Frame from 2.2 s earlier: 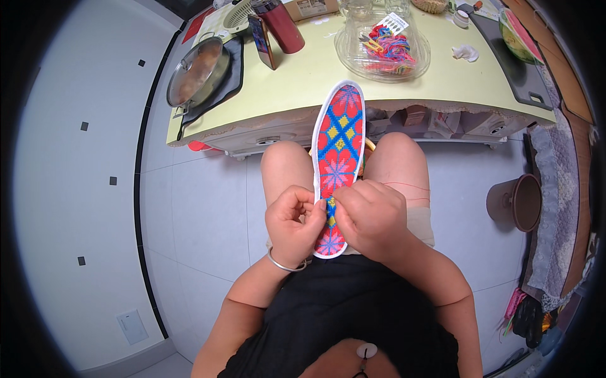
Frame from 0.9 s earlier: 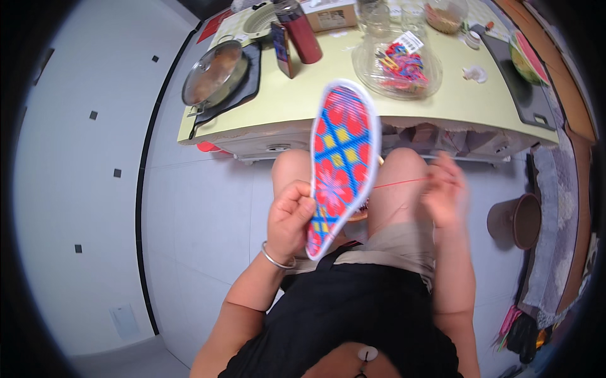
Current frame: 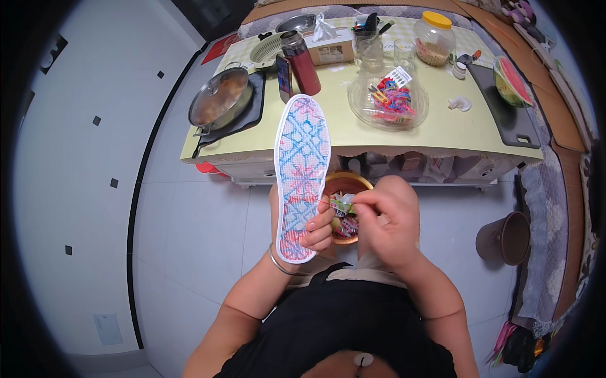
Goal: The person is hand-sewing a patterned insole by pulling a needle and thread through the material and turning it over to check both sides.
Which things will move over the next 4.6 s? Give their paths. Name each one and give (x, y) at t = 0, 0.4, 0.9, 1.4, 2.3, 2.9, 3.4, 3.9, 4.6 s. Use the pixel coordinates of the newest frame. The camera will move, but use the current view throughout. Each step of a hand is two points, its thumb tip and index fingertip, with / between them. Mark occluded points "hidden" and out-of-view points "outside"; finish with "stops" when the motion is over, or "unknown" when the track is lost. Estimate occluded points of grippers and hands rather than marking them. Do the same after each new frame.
floral embroidered insole: (301, 180) (311, 185) (307, 186) (314, 186) (318, 188) (356, 194) (354, 190) (197, 171) (332, 185)
needle with red thread: (348, 201) (324, 206) (324, 207) (328, 209) (331, 211) (375, 210) (338, 210) (555, 237) (331, 206)
left hand: (295, 187)/(317, 210) (300, 188)/(323, 222) (305, 195)/(317, 228) (311, 200)/(329, 223) (317, 211)/(333, 222) (334, 214)/(337, 214) (339, 219)/(336, 216) (201, 186)/(200, 190) (320, 211)/(317, 206)
right hand: (364, 205)/(362, 201) (340, 212)/(335, 208) (340, 212)/(337, 208) (345, 217)/(341, 212) (346, 219)/(341, 211) (352, 213)/(349, 197) (352, 216)/(351, 211) (558, 239)/(559, 236) (339, 218)/(342, 208)

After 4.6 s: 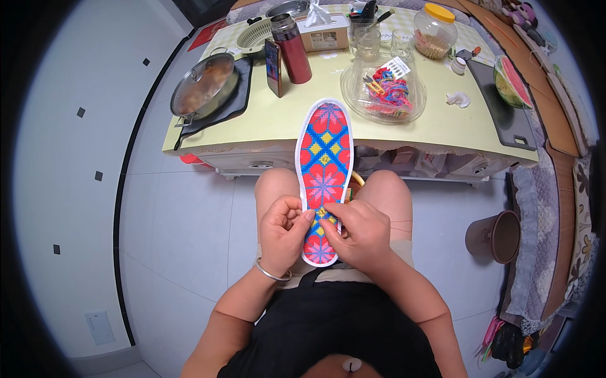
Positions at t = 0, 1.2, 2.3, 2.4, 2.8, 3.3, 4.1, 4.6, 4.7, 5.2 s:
floral embroidered insole: (324, 183) (329, 197) (344, 200) (352, 205) (323, 195) (179, 182) (291, 187) (300, 187) (300, 188) (336, 190)
needle with red thread: (323, 207) (327, 214) (397, 243) (402, 238) (390, 172) (508, 229) (313, 212) (318, 212) (317, 213) (351, 207)
left hand: (311, 212)/(308, 206) (314, 222)/(310, 219) (320, 218)/(320, 212) (322, 220)/(322, 215) (296, 214)/(298, 208) (187, 193)/(194, 185) (282, 186)/(309, 224) (281, 181)/(320, 218) (287, 188)/(320, 219) (320, 212)/(326, 213)
right hand: (332, 220)/(335, 210) (338, 224)/(335, 217) (345, 211)/(341, 197) (346, 209)/(340, 194) (415, 179)/(411, 171) (525, 225)/(524, 226) (327, 218)/(327, 210) (334, 216)/(331, 212) (336, 216)/(332, 212) (339, 213)/(336, 208)

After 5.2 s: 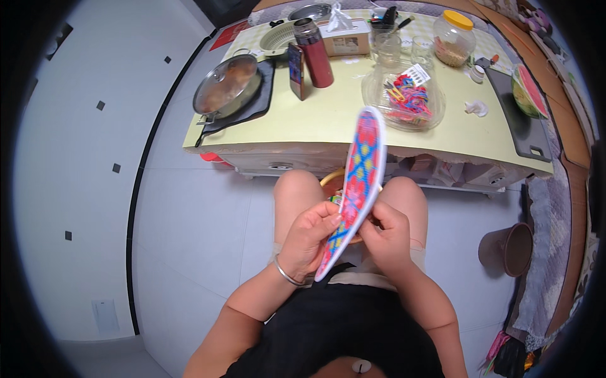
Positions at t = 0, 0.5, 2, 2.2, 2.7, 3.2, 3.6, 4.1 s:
floral embroidered insole: (355, 194) (364, 197) (344, 190) (346, 194) (343, 191) (349, 192) (351, 188) (365, 192)
needle with red thread: (368, 211) hidden (344, 210) (359, 196) (342, 211) (340, 215) (343, 213) (417, 241)
left hand: (338, 214)/(344, 216) (345, 220)/(343, 217) (332, 215)/(328, 212) (333, 218)/(328, 216) (330, 216)/(324, 215) (333, 222)/(327, 223) (335, 221)/(330, 219) (339, 212)/(340, 206)
right hand: (357, 216)/(355, 211) (373, 210)/(372, 200) (352, 217)/(357, 209) (364, 206)/(367, 199) (353, 222)/(354, 212) (349, 224)/(348, 218) (351, 220)/(353, 215) (359, 204)/(353, 192)

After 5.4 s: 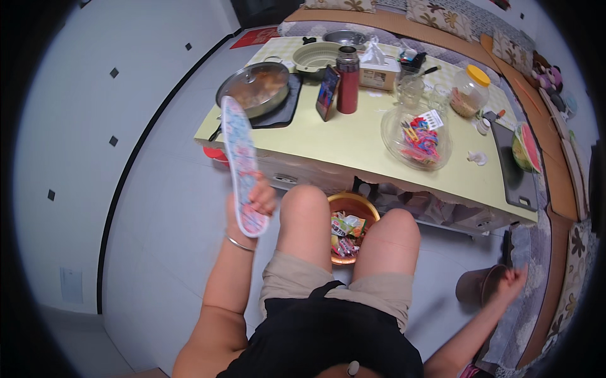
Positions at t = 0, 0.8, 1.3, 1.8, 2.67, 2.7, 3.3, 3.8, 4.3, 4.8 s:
floral embroidered insole: (242, 167) (348, 199) (373, 207) (385, 217) (225, 160) (226, 161) (362, 212) stops
needle with red thread: (507, 271) (357, 221) (371, 225) (483, 278) (544, 306) (539, 305) (365, 235) (360, 235) stops
left hand: (247, 179)/(257, 177) (345, 212)/(360, 226) (360, 223)/(367, 228) (367, 235)/(365, 227) (225, 177)/(222, 171) (222, 178)/(219, 172) (349, 231)/(346, 226) (345, 234)/(342, 231) (346, 236)/(343, 232) (348, 239)/(343, 237)
right hand: (524, 267)/(524, 265) (371, 227)/(370, 223) (376, 232)/(377, 228) (387, 229)/(390, 215) (555, 298)/(552, 304) (555, 302)/(552, 307) (372, 241)/(376, 236) (367, 240)/(370, 236) (366, 243)/(368, 240) (366, 243)/(369, 241)

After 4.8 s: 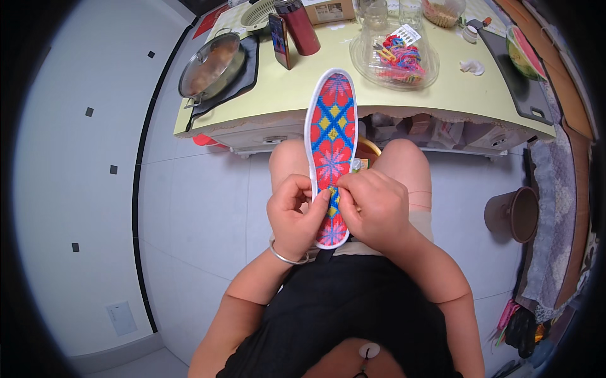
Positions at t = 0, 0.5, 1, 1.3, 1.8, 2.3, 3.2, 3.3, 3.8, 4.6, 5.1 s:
floral embroidered insole: (331, 161) (347, 155) (360, 169) (183, 154) (262, 149) (310, 156) (318, 155) (331, 155) (353, 158) (202, 154) (323, 157)
needle with red thread: (336, 186) (336, 187) (415, 200) (496, 163) (455, 150) (325, 180) (331, 178) (340, 175) (382, 164) (549, 200) (332, 186)
left hand: (326, 190)/(319, 190) (331, 192)/(325, 190) (335, 191)/(338, 185) (189, 163)/(199, 158) (265, 161)/(284, 170) (297, 154)/(326, 196) (314, 172)/(335, 189) (323, 171)/(340, 183) (341, 184)/(341, 175) (203, 169)/(201, 173) (316, 186)/(310, 183)
right hand: (346, 190)/(348, 187) (345, 190)/(351, 185) (363, 167)/(354, 155) (513, 166)/(514, 160) (467, 151)/(463, 146) (348, 185)/(343, 182) (347, 185)/(347, 177) (352, 186)/(351, 176) (376, 167)/(374, 153) (572, 201)/(572, 207) (347, 193)/(346, 185)

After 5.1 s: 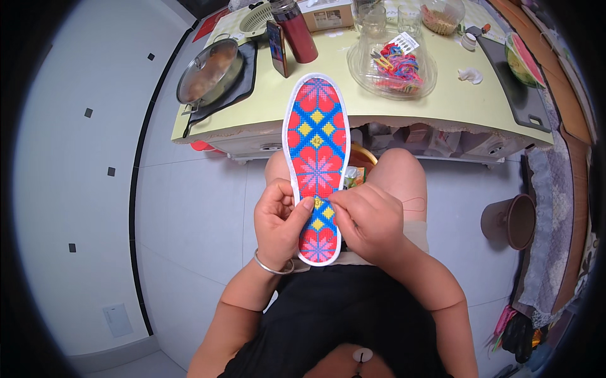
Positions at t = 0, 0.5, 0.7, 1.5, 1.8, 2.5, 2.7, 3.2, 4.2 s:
floral embroidered insole: (316, 170) (318, 174) (318, 175) (322, 171) (320, 176) (155, 182) (176, 186) (309, 178) (342, 182)
needle with red thread: (325, 199) (325, 197) (326, 199) (332, 200) (362, 189) (510, 188) (521, 214) (323, 200) (354, 201)
left hand: (310, 199)/(303, 195) (312, 202)/(306, 198) (313, 201)/(305, 199) (317, 205)/(310, 205) (308, 198)/(308, 191) (160, 184)/(167, 177) (179, 188)/(188, 181) (299, 162)/(322, 211) (330, 194)/(335, 199)
right hand: (340, 206)/(339, 198) (342, 201)/(340, 197) (341, 202)/(340, 198) (337, 208)/(344, 206) (351, 189)/(348, 185) (523, 187)/(523, 184) (540, 207)/(540, 206) (340, 207)/(339, 202) (350, 204)/(345, 201)

